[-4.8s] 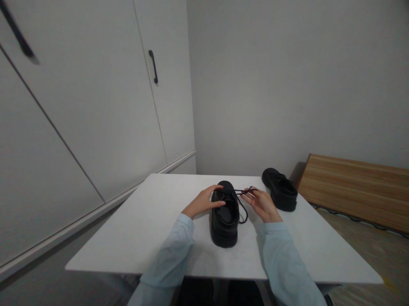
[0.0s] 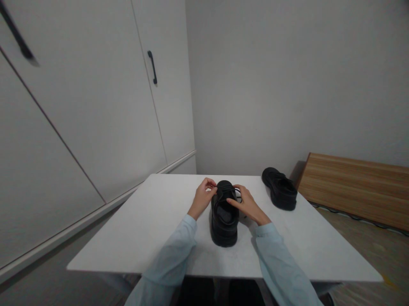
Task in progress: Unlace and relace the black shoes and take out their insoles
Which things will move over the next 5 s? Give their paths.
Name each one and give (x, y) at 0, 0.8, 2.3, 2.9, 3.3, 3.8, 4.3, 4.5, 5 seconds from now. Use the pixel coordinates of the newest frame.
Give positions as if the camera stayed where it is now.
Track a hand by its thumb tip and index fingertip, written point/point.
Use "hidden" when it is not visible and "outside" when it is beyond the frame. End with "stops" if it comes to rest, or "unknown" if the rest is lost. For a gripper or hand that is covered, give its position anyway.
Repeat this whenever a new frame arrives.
black shoelace: (230, 192) (225, 191) (212, 186) (210, 184) (210, 182) (210, 182) (211, 181) (219, 178) (229, 189)
left hand: (217, 188)/(214, 186) (215, 193)/(215, 189) (206, 180)/(203, 179) (204, 180)/(202, 178) (204, 180)/(201, 178) (202, 180)/(201, 178) (203, 179)/(205, 177) (209, 181)/(210, 178) (220, 190)/(221, 187)

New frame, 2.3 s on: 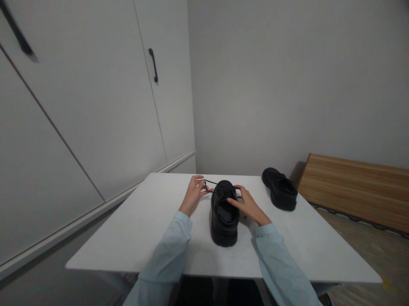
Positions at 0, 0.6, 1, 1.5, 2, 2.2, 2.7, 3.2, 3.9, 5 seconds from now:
black shoelace: (212, 185) (210, 184) (210, 181) (210, 181) (211, 180) (218, 177) (228, 188) (230, 192) (241, 190) (241, 192)
left hand: (206, 180)/(202, 178) (204, 180)/(202, 178) (203, 179)/(201, 177) (202, 179)/(201, 177) (203, 179)/(205, 176) (209, 181)/(210, 178) (220, 189)/(221, 187) (227, 195)/(228, 192) (222, 189)/(223, 186) (215, 192)/(217, 190)
right hand: (229, 198)/(233, 187) (229, 198)/(233, 187) (228, 198)/(232, 187) (228, 198)/(232, 187) (228, 199)/(232, 186) (228, 198)/(231, 184) (230, 194)/(229, 183) (227, 196)/(226, 189) (240, 186)/(240, 187) (236, 189)/(237, 183)

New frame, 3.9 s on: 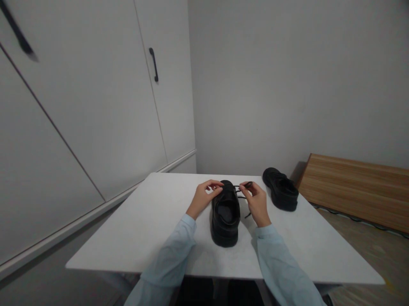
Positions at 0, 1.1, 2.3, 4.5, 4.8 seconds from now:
black shoelace: (242, 190) (241, 192) (236, 194) (215, 186) (210, 183)
left hand: (222, 189)/(223, 186) (215, 192)/(217, 190) (213, 189)/(214, 189) (201, 187)/(204, 187) (197, 184)/(199, 183)
right hand: (240, 186)/(240, 187) (236, 189)/(237, 183) (229, 197)/(233, 190) stops

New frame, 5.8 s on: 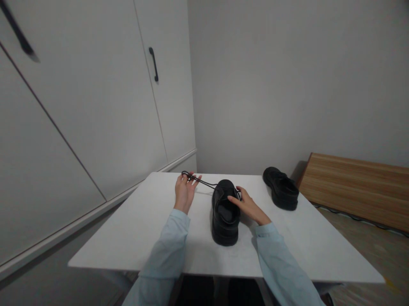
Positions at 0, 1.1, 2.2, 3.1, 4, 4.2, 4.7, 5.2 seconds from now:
black shoelace: (198, 179) (209, 189) (201, 180) (191, 181) (207, 188) (208, 189) (204, 188) (181, 171)
left hand: (187, 174)/(186, 175) (211, 190)/(211, 191) (199, 175)/(201, 177) (192, 171)/(194, 177) (206, 190)/(206, 194) (209, 194)/(207, 193) (203, 193)/(203, 192) (177, 173)/(179, 173)
right hand: (229, 196)/(235, 187) (230, 204)/(232, 189) (230, 204)/(233, 190) (230, 204)/(232, 189) (230, 203)/(230, 188) (232, 196)/(230, 186) (230, 193)/(228, 189) (231, 193)/(227, 189)

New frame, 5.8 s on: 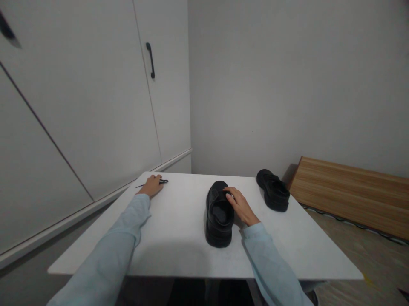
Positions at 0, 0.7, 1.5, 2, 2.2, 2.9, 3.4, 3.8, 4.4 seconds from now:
left hand: (162, 184)/(162, 178) (216, 185)/(218, 187) unknown

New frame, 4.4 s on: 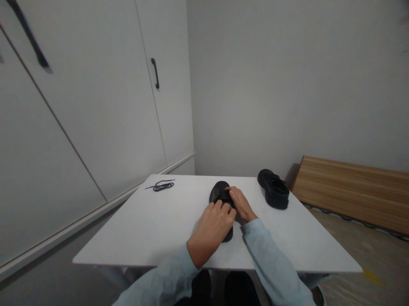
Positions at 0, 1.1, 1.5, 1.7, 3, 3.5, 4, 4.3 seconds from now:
gray insole: hidden (223, 208) (222, 203) (235, 193) (232, 202) (208, 188) (171, 184) (165, 187)
left hand: (229, 217)/(230, 215) (214, 213)/(221, 210) (217, 201)/(221, 198) (230, 209)/(227, 184) (218, 184)/(213, 177) (202, 182)/(197, 175) (164, 181)/(164, 176) (158, 186)/(159, 182)
right hand: (231, 191)/(224, 192) (232, 193)/(225, 192) (228, 207)/(227, 204) (233, 201)/(231, 195) (235, 192)/(234, 186) (230, 193)/(229, 184) (227, 195)/(224, 188) (227, 195)/(224, 189)

